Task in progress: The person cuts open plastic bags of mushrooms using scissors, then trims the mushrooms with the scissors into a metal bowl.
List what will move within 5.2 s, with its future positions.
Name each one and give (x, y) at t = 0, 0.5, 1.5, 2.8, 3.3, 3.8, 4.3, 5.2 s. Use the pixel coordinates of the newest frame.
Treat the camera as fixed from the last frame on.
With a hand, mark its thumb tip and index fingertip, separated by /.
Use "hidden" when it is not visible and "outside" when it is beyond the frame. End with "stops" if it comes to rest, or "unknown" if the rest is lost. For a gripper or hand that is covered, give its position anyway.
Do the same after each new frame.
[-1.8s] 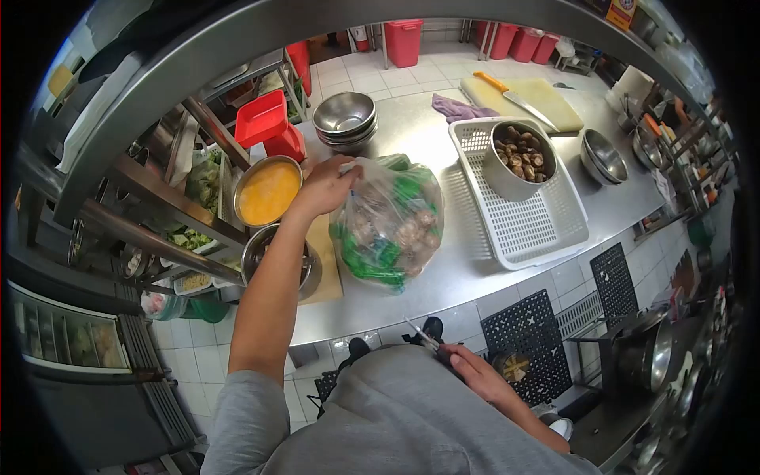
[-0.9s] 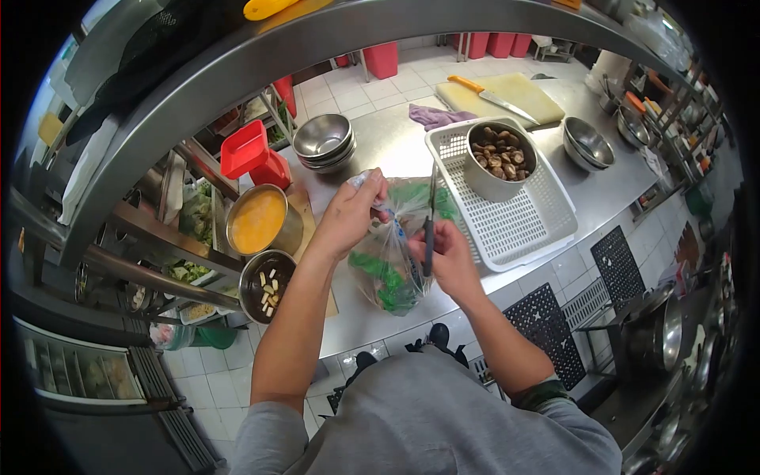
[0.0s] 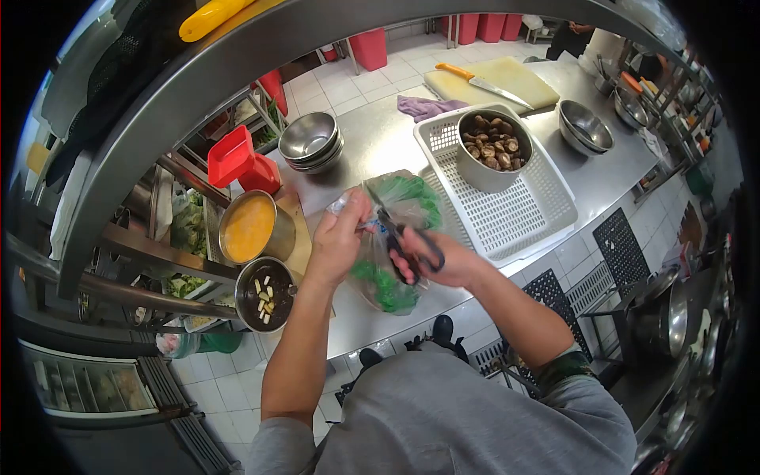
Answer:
black-handled scissors: (395, 235) (407, 196) (428, 188) (461, 183) (481, 228) (487, 231) (414, 280) (426, 334)
large clear plastic bag of mushroom packs: (389, 243) (386, 247) (365, 211) (366, 205) (363, 200) stops
small green-and-clear mushroom pack: hidden hidden hidden (393, 188) (391, 160) (367, 274) (371, 298) (374, 282)
left hand: (353, 191)/(359, 217) (338, 186)/(345, 214) (381, 222)/(364, 189) (400, 210)/(393, 199) (407, 159)/(373, 146) (341, 284)/(330, 265) (367, 327)/(347, 300) (369, 307)/(370, 306)
right hand: (401, 222)/(399, 252) (397, 207)/(416, 178) (425, 208)/(442, 202) (439, 190)/(455, 182) (461, 243)/(477, 235) (471, 244)/(489, 237) (386, 309)/(400, 283) (423, 348)/(425, 346)

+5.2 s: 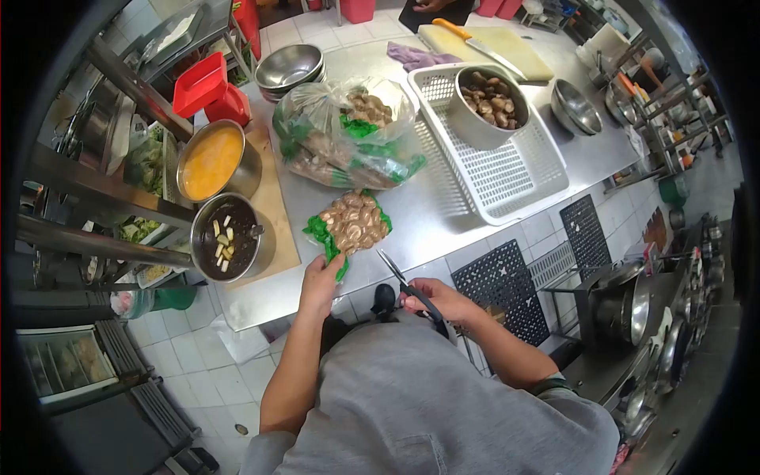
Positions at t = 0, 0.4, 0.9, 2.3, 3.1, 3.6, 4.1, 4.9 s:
black-handled scissors: (406, 286) (375, 291) (366, 287) (374, 237) (413, 155) (459, 159) (467, 167) (444, 198)
small green-and-clear mushroom pack: (349, 226) (349, 231) (347, 234) (360, 225) (391, 206) (409, 204) (409, 211) (412, 203)
steel mixing bowl: (289, 67) (289, 67) (289, 67) (289, 67) (289, 67) (289, 67) (292, 64) (333, 235)
left hand: (342, 254)/(343, 253) (336, 265)/(339, 266) (328, 278)/(330, 275) (347, 248)/(354, 254) (313, 246)/(322, 250) (303, 94)/(293, 77) (292, 62)/(288, 62) (338, 280)/(340, 273)
right hand: (404, 302)/(404, 300) (375, 303)/(383, 312) (362, 297)/(372, 301) (360, 255)/(376, 225) (401, 173)/(414, 167) (443, 167)/(454, 171) (444, 174)/(454, 178) (422, 204)/(433, 205)

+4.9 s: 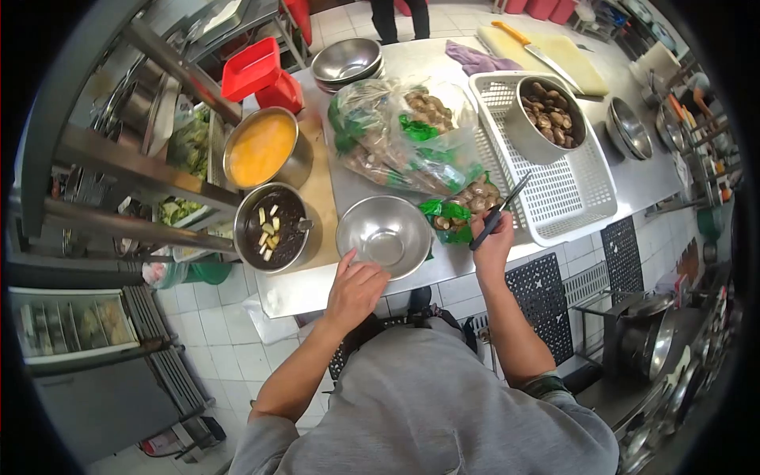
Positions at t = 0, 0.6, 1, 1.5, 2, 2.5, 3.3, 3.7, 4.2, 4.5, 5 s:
black-handled scissors: (498, 213) (506, 205) (503, 223) (428, 271) (419, 273) (436, 276) (527, 273) (509, 258) (457, 263) (444, 257) (472, 218)
brown mushroom: hidden hidden (445, 220) (385, 246) (383, 246) (375, 247) hidden hidden hidden hidden hidden
left hand: (383, 283)/(387, 276) (445, 226)/(444, 222) (445, 231)/(445, 210) (387, 257)/(383, 234) (379, 251)/(382, 241) (371, 249)/(374, 240) (463, 209)/(464, 205) (460, 212)/(462, 210) (394, 227)/(403, 221) (390, 233)/(393, 229) (430, 230)/(429, 226)
right hand: (475, 215)/(486, 218) (483, 209)/(492, 211) (480, 229)/(496, 226) (438, 292)/(449, 271) (428, 291)/(444, 279) (434, 291)/(435, 299) (523, 298)/(510, 287) (496, 275)/(498, 272) (452, 287)/(477, 271) (432, 282)/(462, 265) (468, 224)/(479, 220)

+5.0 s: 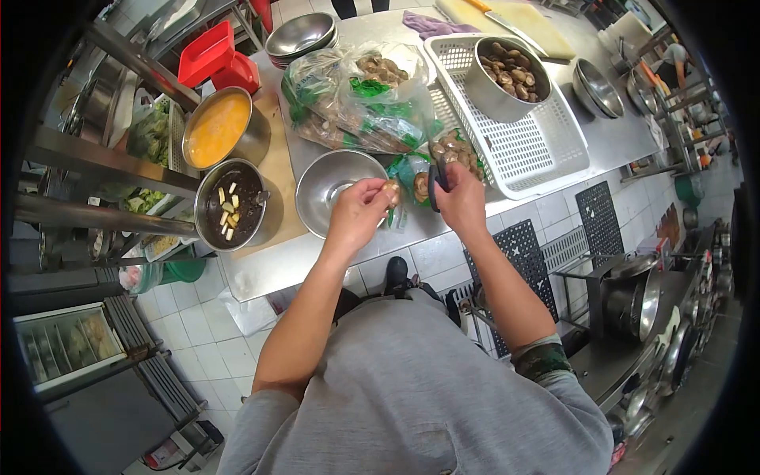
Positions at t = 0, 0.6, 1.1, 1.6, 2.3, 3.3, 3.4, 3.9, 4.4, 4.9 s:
black-handled scissors: (435, 176) (403, 219) (382, 228) (438, 235) (487, 251) (386, 228) (383, 230) (391, 239) (424, 247) (467, 261)
brown mushroom: (389, 192) (350, 195) (344, 204) (355, 189) (518, 153) stops
brown mushroom: hidden hidden hidden hidden hidden (350, 212) (347, 212) (335, 211) (451, 142) (482, 125)
brown mushroom: hidden hidden hidden hidden hidden (418, 187) (418, 187) (418, 187) (418, 187) (394, 195)
left hand: (390, 188)/(389, 186) (330, 195)/(341, 188) (333, 204)/(339, 198) (346, 187)/(349, 181) (423, 169)/(419, 164) (338, 216)/(336, 203) (336, 215)/(335, 203) (322, 213)/(323, 205) (453, 138)/(449, 132) (421, 177)/(419, 178)
right hand: (430, 181)/(442, 177) (406, 245)/(431, 230) (385, 249)/(409, 235) (434, 252)/(436, 256) (482, 269)/(479, 267) (393, 249)/(414, 231) (387, 251)/(410, 235) (386, 251)/(401, 265) (420, 269)/(443, 263) (459, 281)/(471, 281)

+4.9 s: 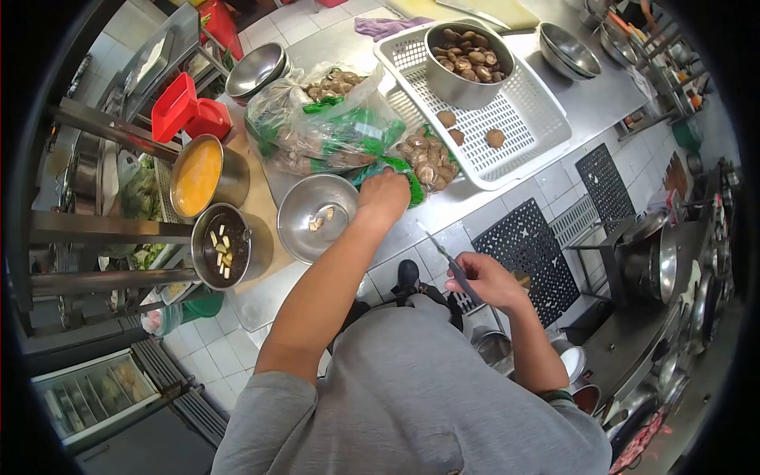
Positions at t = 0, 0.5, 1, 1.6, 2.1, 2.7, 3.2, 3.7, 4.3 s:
black-handled scissors: (451, 264) (384, 244) (362, 247) (360, 259) (356, 254) (349, 259) (352, 244) (464, 219) (465, 234)
brown mushroom: (367, 210) (334, 229) (317, 239) (320, 242) (310, 239) (313, 242) (305, 243) (401, 137) (508, 128)
left hand: (393, 186)/(394, 187) (332, 226)/(332, 210) (303, 237)/(304, 232) (308, 237)/(312, 235) (298, 234)/(301, 232) (303, 237)/(304, 235) (294, 238)/(294, 235) (370, 131)/(379, 127) (390, 193)/(380, 179)
right hand: (444, 285)/(459, 282) (387, 274)/(410, 247) (373, 271)/(388, 245) (362, 277)/(384, 266) (356, 284)/(385, 259) (346, 265)/(361, 284) (353, 244)/(362, 270) (479, 257)/(452, 251) (453, 257)/(458, 251)

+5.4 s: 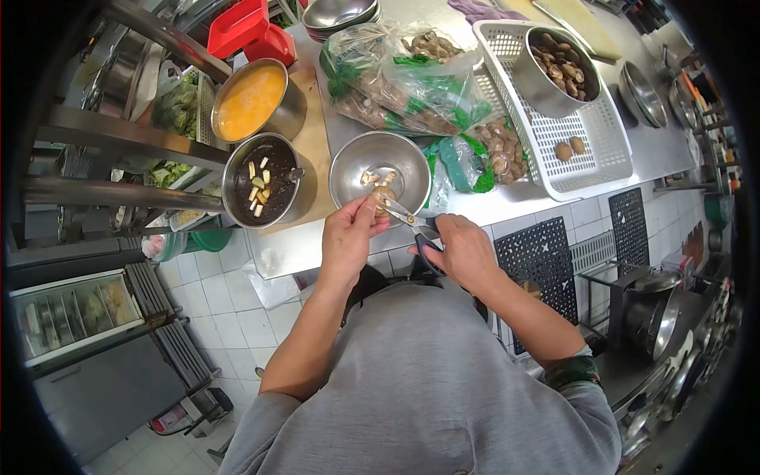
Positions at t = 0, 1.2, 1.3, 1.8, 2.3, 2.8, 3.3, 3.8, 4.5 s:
black-handled scissors: (417, 227) (581, 258) (568, 253) (506, 200) (502, 216) (434, 223) (409, 225) (424, 225) (549, 253)
brown mushroom: (381, 199) (573, 131) stops
brown mushroom: hidden hidden hidden hidden (449, 165) (396, 193) (375, 194) (353, 193) (608, 169)
left hand: (371, 200)/(382, 200) (484, 164)/(475, 157) (488, 155)/(478, 148) (484, 170)/(489, 165) (461, 178)/(453, 153) (405, 212)/(387, 178) (380, 207)/(365, 182) (360, 208)/(343, 183) (465, 172)/(462, 169)
right hand: (422, 251)/(442, 233) (584, 285)/(557, 274) (566, 275)/(549, 269) (497, 202)/(498, 223) (486, 229)/(505, 239) (432, 250)/(464, 236) (405, 245)/(432, 245) (430, 228)/(423, 253) (541, 275)/(533, 270)

